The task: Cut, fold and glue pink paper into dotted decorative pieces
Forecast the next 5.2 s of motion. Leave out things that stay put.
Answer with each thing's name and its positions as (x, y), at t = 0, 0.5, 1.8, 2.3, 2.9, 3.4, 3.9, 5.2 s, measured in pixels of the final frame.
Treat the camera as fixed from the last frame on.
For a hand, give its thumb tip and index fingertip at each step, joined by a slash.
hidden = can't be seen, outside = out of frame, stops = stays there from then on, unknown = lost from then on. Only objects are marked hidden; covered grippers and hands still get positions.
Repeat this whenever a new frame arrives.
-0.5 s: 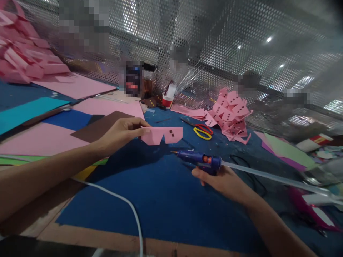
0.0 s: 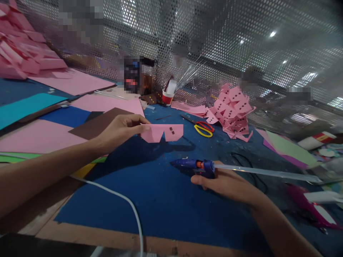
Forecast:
blue hot glue gun: (195, 166) (212, 162) (216, 168) (215, 168) (215, 157) (206, 156) (203, 154) (200, 155)
right hand: (194, 178)/(203, 185) (210, 175)/(218, 183) (217, 180)/(224, 183) (217, 179)/(225, 182) (209, 167)/(212, 168) (200, 164)/(208, 169) (198, 163)/(207, 169) (195, 163)/(206, 169)

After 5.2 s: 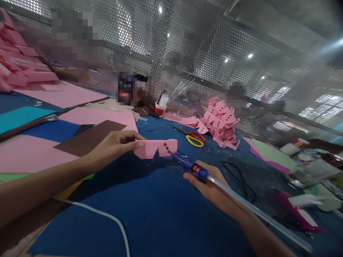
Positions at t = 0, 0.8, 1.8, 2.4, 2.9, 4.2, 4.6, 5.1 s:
pink notched paper cutout: (156, 147) (156, 148) (156, 147) (158, 148) (161, 147) (162, 150) stops
blue hot glue gun: (191, 166) (191, 168) (203, 161) (190, 168) (173, 166) stops
left hand: (145, 143)/(146, 144) (145, 143)/(146, 144) (145, 141)/(147, 144) (147, 144)/(149, 147) (147, 147)/(149, 146) (148, 149)/(149, 149) stops
right hand: (187, 175)/(197, 180) (186, 176)/(198, 181) (192, 168)/(197, 176) (183, 177)/(190, 181) (168, 174)/(176, 177) (169, 176)/(177, 178) (169, 176)/(176, 178) (171, 176)/(176, 177)

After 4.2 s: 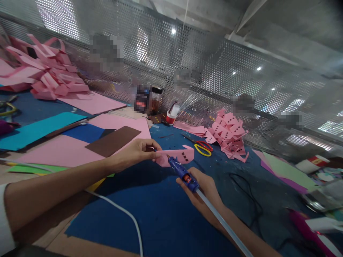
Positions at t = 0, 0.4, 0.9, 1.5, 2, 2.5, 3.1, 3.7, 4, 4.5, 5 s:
pink notched paper cutout: (175, 156) (175, 156) (175, 156) (174, 156) (174, 156) (174, 156) (174, 155) (171, 147) (169, 143) stops
blue hot glue gun: (183, 174) (183, 174) (183, 175) (184, 175) (184, 174) (183, 174) (183, 175) (191, 170) (195, 170) (189, 180) (185, 180)
left hand: (163, 154)/(163, 154) (163, 154)/(162, 154) (163, 154)/(162, 154) (163, 154)/(162, 154) (163, 154)/(162, 154) (163, 154)/(162, 154) (162, 154)/(162, 155) (159, 148)/(159, 147) (157, 143)/(157, 142) (153, 140)/(155, 139) (154, 141)/(156, 140)
right hand: (180, 181)/(187, 184) (180, 181)/(186, 184) (181, 182)/(186, 183) (186, 184)/(189, 184) (186, 184)/(191, 186) (186, 184)/(190, 185) (183, 182)/(191, 186) (184, 179)/(189, 185) (187, 179)/(192, 190) (186, 189)/(194, 198) (184, 189)/(194, 196)

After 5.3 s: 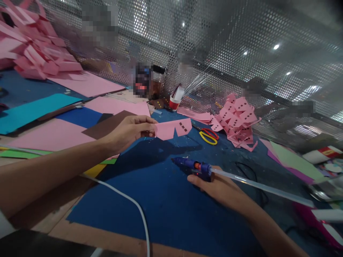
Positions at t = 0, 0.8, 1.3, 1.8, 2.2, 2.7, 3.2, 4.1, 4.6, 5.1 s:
pink notched paper cutout: (174, 128) (177, 141) (179, 145) stops
blue hot glue gun: (193, 166) (194, 173) (190, 173) (192, 172) (190, 170) (192, 170) (192, 171) (190, 171) stops
left hand: (157, 127)/(158, 125) (162, 137)/(165, 137) (165, 141)/(167, 141) stops
right hand: (191, 176)/(201, 184) (201, 177)/(196, 173) (197, 173)/(194, 169) (198, 173)/(195, 169) (196, 172)/(194, 168) (196, 171)/(194, 167) (197, 173)/(193, 169) (194, 174)/(191, 169) stops

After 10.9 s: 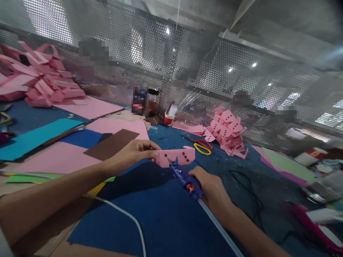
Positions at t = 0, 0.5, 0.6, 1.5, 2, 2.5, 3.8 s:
right hand: (194, 188)/(188, 181) (194, 187)/(190, 183) (194, 187)/(190, 183) (195, 189)/(191, 185) stops

